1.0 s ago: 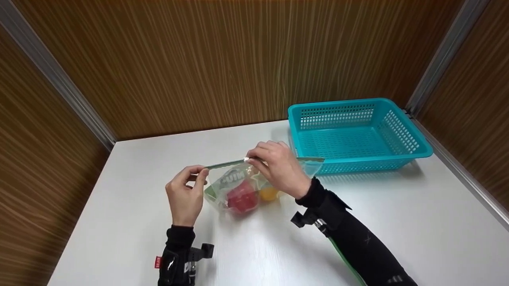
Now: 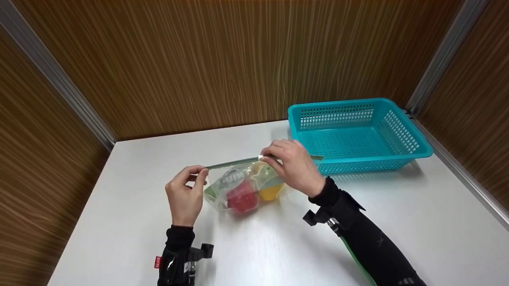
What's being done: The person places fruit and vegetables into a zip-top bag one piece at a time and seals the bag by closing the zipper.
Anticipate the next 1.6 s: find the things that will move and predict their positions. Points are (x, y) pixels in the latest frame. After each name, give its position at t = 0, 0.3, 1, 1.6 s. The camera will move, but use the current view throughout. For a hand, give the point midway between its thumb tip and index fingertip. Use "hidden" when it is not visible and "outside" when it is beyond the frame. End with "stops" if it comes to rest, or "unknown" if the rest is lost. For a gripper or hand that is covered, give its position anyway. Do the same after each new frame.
small white zipper slider: (261, 157) (265, 157) (279, 156) (287, 155)
right hand: (265, 157) (269, 157) (283, 156) (291, 156)

